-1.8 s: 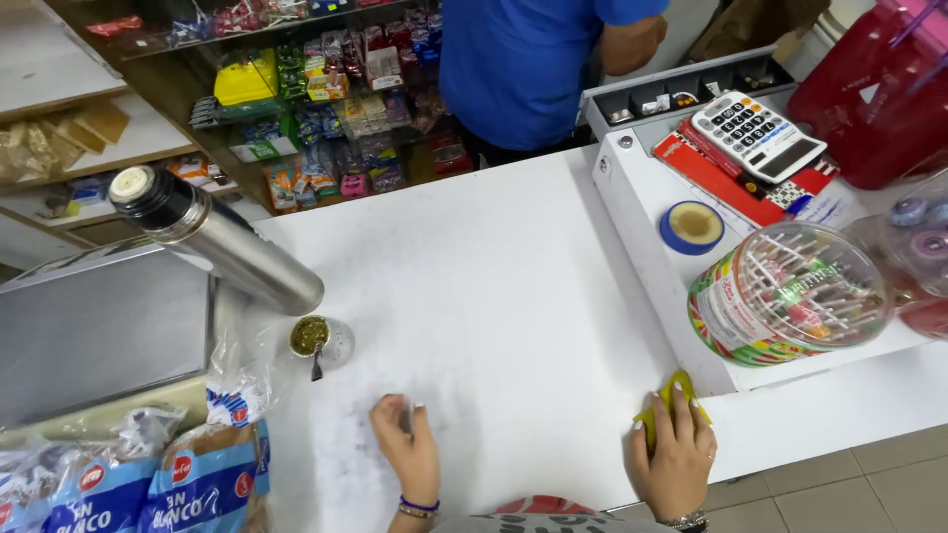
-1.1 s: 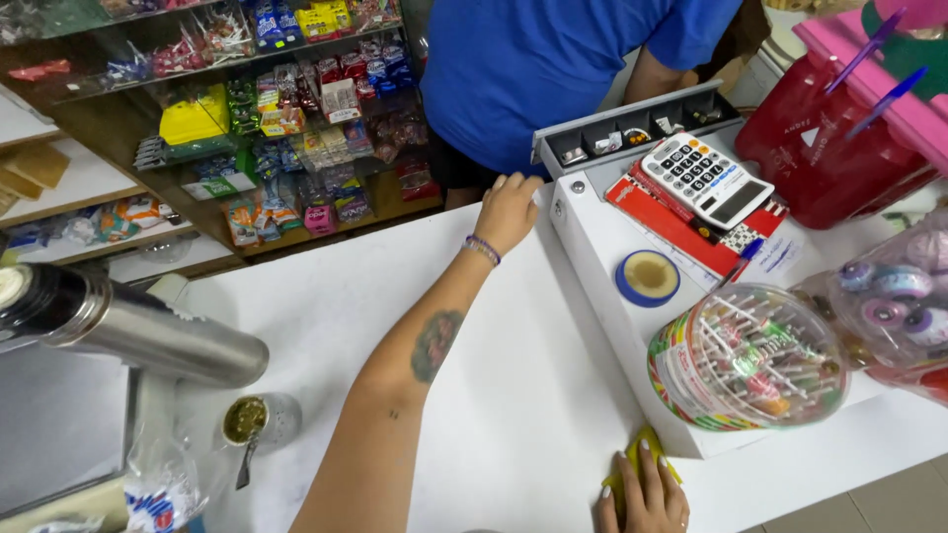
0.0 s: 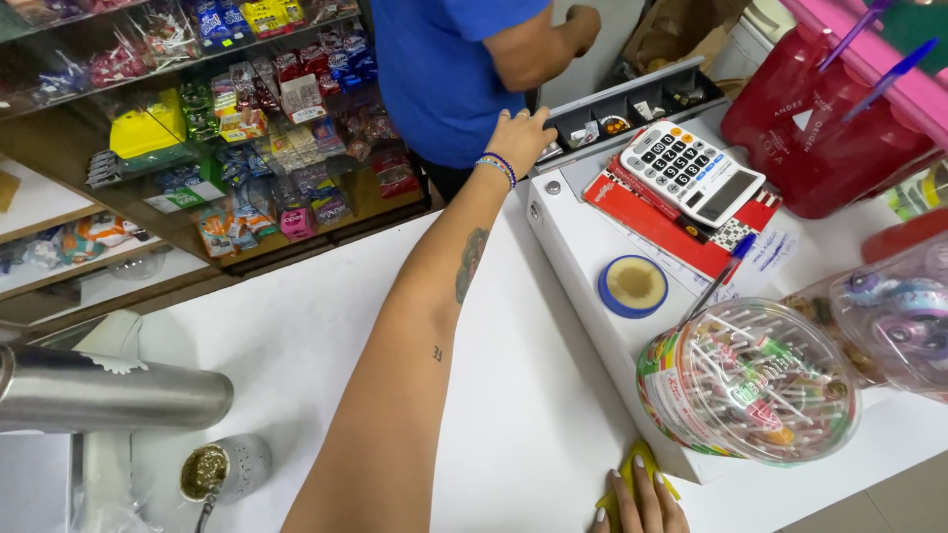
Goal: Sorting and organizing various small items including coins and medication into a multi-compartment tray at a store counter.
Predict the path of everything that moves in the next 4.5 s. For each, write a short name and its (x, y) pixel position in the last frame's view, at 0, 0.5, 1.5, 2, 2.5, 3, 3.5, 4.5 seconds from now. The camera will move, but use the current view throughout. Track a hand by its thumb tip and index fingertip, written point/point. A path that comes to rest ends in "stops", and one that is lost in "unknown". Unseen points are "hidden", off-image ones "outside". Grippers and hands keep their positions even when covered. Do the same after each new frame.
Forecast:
black compartment tray: (622, 116) (622, 116) (622, 116) (622, 116) (622, 116) (622, 116) (565, 182) (449, 317)
left hand: (533, 141)/(546, 140) (460, 293)/(459, 270) (461, 346)/(464, 334) (479, 381)/(460, 385) (464, 370)/(450, 359) (481, 400)/(475, 369) outside (435, 336)/(425, 339)
right hand: (606, 509)/(616, 473) (602, 515)/(615, 475) (603, 526)/(616, 488) (603, 525)/(616, 489) (603, 526)/(615, 489) (603, 528)/(614, 491) (604, 516)/(612, 487) (520, 339)/(529, 321)

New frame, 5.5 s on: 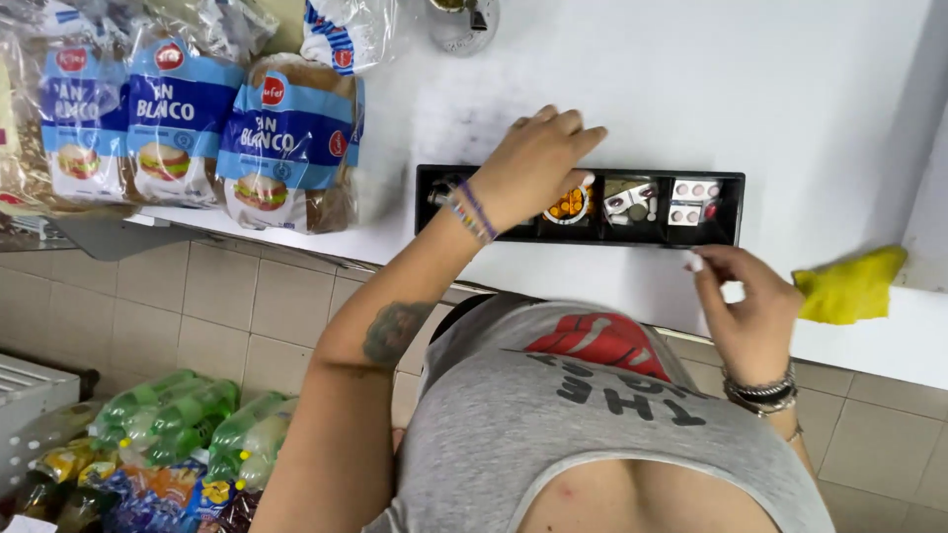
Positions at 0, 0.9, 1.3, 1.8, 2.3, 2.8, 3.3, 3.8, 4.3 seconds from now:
blister pack of pink pills: (690, 203) (671, 206) (678, 205) (670, 199) (676, 211) (687, 202) (687, 154) (687, 105) (674, 108)
single red capsule blister: (711, 212) hidden hidden hidden hidden (700, 220) (766, 175) stops
left hand: (582, 175)/(602, 132) (577, 203)/(590, 167) (654, 204)/(659, 203) (662, 220)/(663, 192) (655, 221)/(657, 202) (674, 203)/(668, 199) (686, 206)/(695, 198) (654, 120)/(675, 116) (636, 151)/(649, 133)
right hand: (693, 259)/(694, 256) (678, 227)/(687, 195) (690, 227)/(697, 199) (696, 235)/(703, 208) (700, 240)/(704, 227) (722, 215)/(715, 212) (806, 179)/(804, 159) (662, 227)/(692, 208) (699, 218)/(702, 213)

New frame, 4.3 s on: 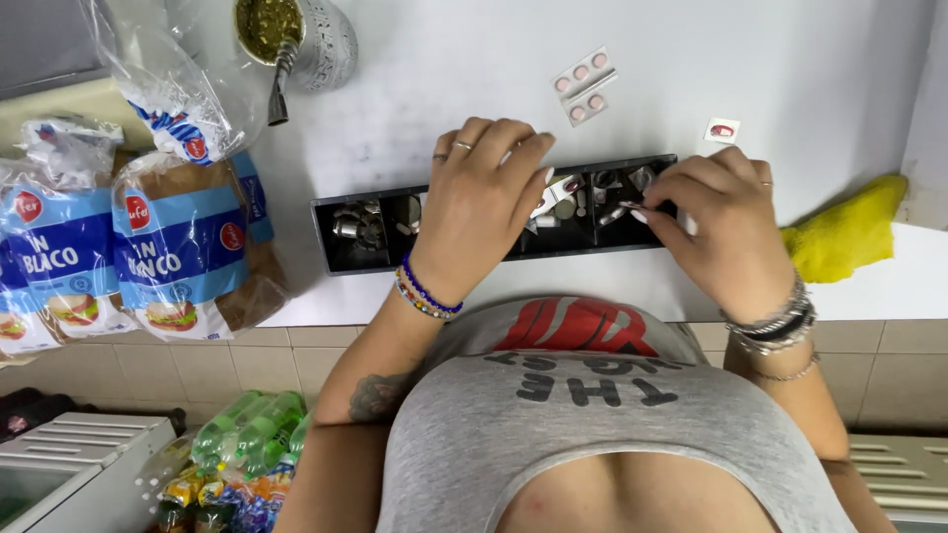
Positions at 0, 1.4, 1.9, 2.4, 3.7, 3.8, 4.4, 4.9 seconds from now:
small blue packet: hidden (602, 156) (577, 40) stops
single white pill blister: hidden hidden (684, 173) (723, 76) stops
small round black piece: hidden hidden hidden hidden (613, 189) (620, 176) (555, 95) (530, 69)
left hand: (540, 167)/(548, 144) (590, 160)/(598, 142) (606, 171)/(598, 179) (598, 163)/(603, 180) (602, 167)/(607, 178) (616, 181)/(620, 180) (515, 100)/(522, 130) (497, 84)/(513, 85)
right hand: (646, 206)/(647, 203) (616, 205)/(640, 199) (680, 174)/(692, 169) (726, 165)/(724, 151) (714, 191)/(707, 184) (716, 192)/(709, 185) (650, 195)/(657, 198) (623, 188)/(621, 183)

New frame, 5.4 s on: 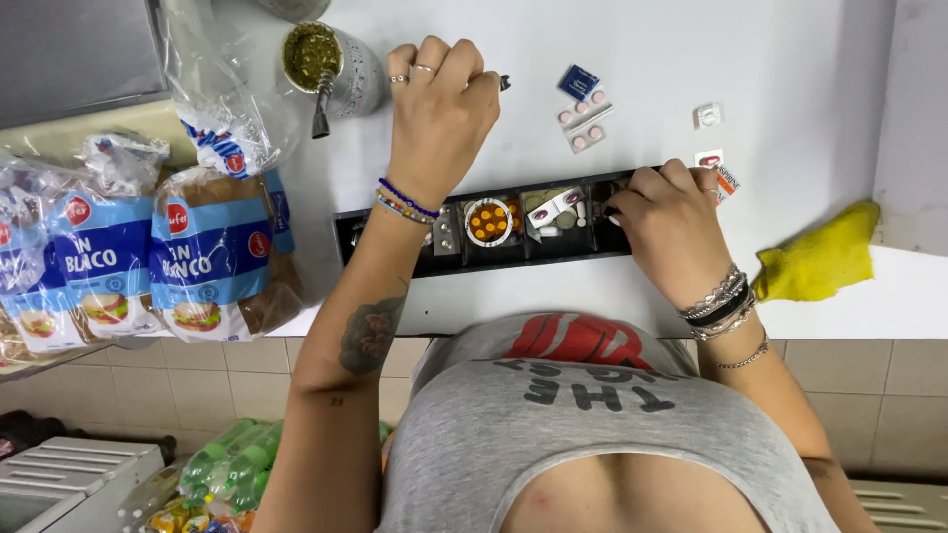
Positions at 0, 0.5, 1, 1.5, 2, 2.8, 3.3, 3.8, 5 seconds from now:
small round black piece: (504, 81) (504, 88) (506, 93) (502, 120) stops
small orange aspirin packet piece: hidden hidden hidden (639, 242) (641, 244) (674, 205) (694, 181) stops
left hand: (460, 70)/(471, 106) (468, 78)/(474, 110) (463, 79)/(473, 116) (563, 180)/(563, 175) (642, 224)/(629, 226) (611, 194)/(619, 187) (535, 179)/(548, 200) (533, 205)/(541, 218) (549, 202)/(545, 214)
right hand: (617, 207)/(613, 205) (614, 211)/(611, 217) (642, 216)/(640, 218) (654, 241)/(651, 243) (659, 235)/(658, 235) (722, 201)/(728, 209) (653, 271)/(673, 248) (682, 225)/(672, 208) (638, 249)/(630, 243)

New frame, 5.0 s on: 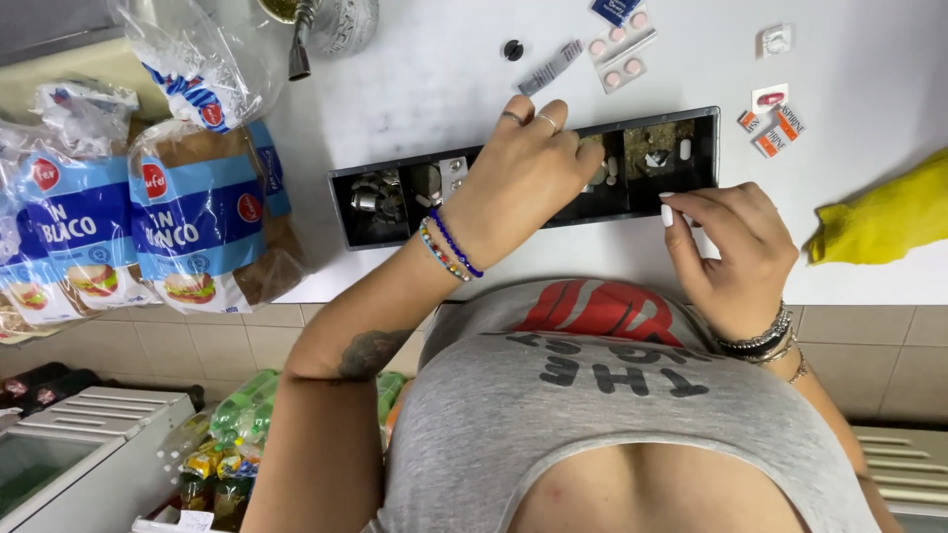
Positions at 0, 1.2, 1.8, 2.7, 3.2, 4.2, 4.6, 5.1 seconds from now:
silver coin: hidden (574, 162) (574, 162) (541, 116) (521, 88) (496, 68) stops
left hand: (574, 152)/(569, 166) (565, 226)/(560, 212) (540, 105)/(540, 105) (530, 129)/(558, 141) (537, 116)/(537, 120) (545, 151)/(562, 175) (579, 159)/(580, 163) (575, 153)/(576, 157)
right hand: (680, 207)/(670, 200) (707, 198)/(699, 197) (701, 200)/(696, 195) (705, 202)/(698, 197) (703, 199)/(696, 197) (583, 140)/(601, 160) (631, 162)/(632, 164) (646, 159)/(643, 172)

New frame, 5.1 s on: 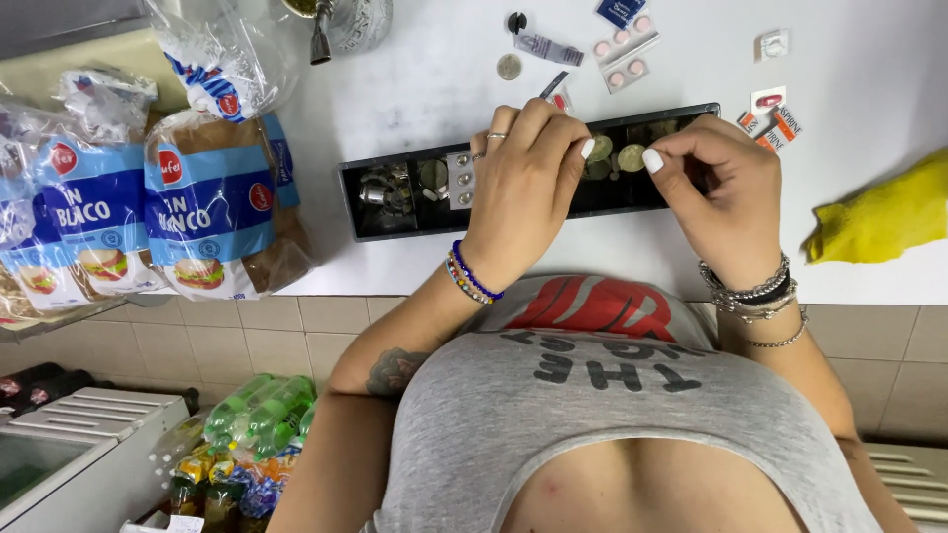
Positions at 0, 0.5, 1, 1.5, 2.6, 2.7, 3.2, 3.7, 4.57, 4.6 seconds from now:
brass coin: (598, 148) (610, 166) hidden hidden (591, 153) (580, 142) (596, 153) hidden hidden hidden
brass coin: (631, 157) (621, 153) (612, 149) hidden (608, 154) (620, 146) (622, 142) hidden hidden hidden
left hand: (584, 142)/(585, 147) (599, 155)/(605, 165) (564, 159)/(585, 142) (594, 165)/(597, 153) (555, 152)/(593, 135) (544, 151)/(579, 131) (562, 149)/(597, 125) (594, 155)/(602, 134) (568, 135)/(579, 138) (566, 135)/(576, 137)
right hand: (651, 152)/(649, 164) (630, 149)/(620, 154) (606, 145)/(610, 139) (612, 146)/(615, 146) (623, 140)/(614, 144) (639, 137)/(635, 139) (644, 134)/(650, 139) (619, 145)/(625, 132) (609, 167)/(614, 156) (609, 166)/(615, 155)

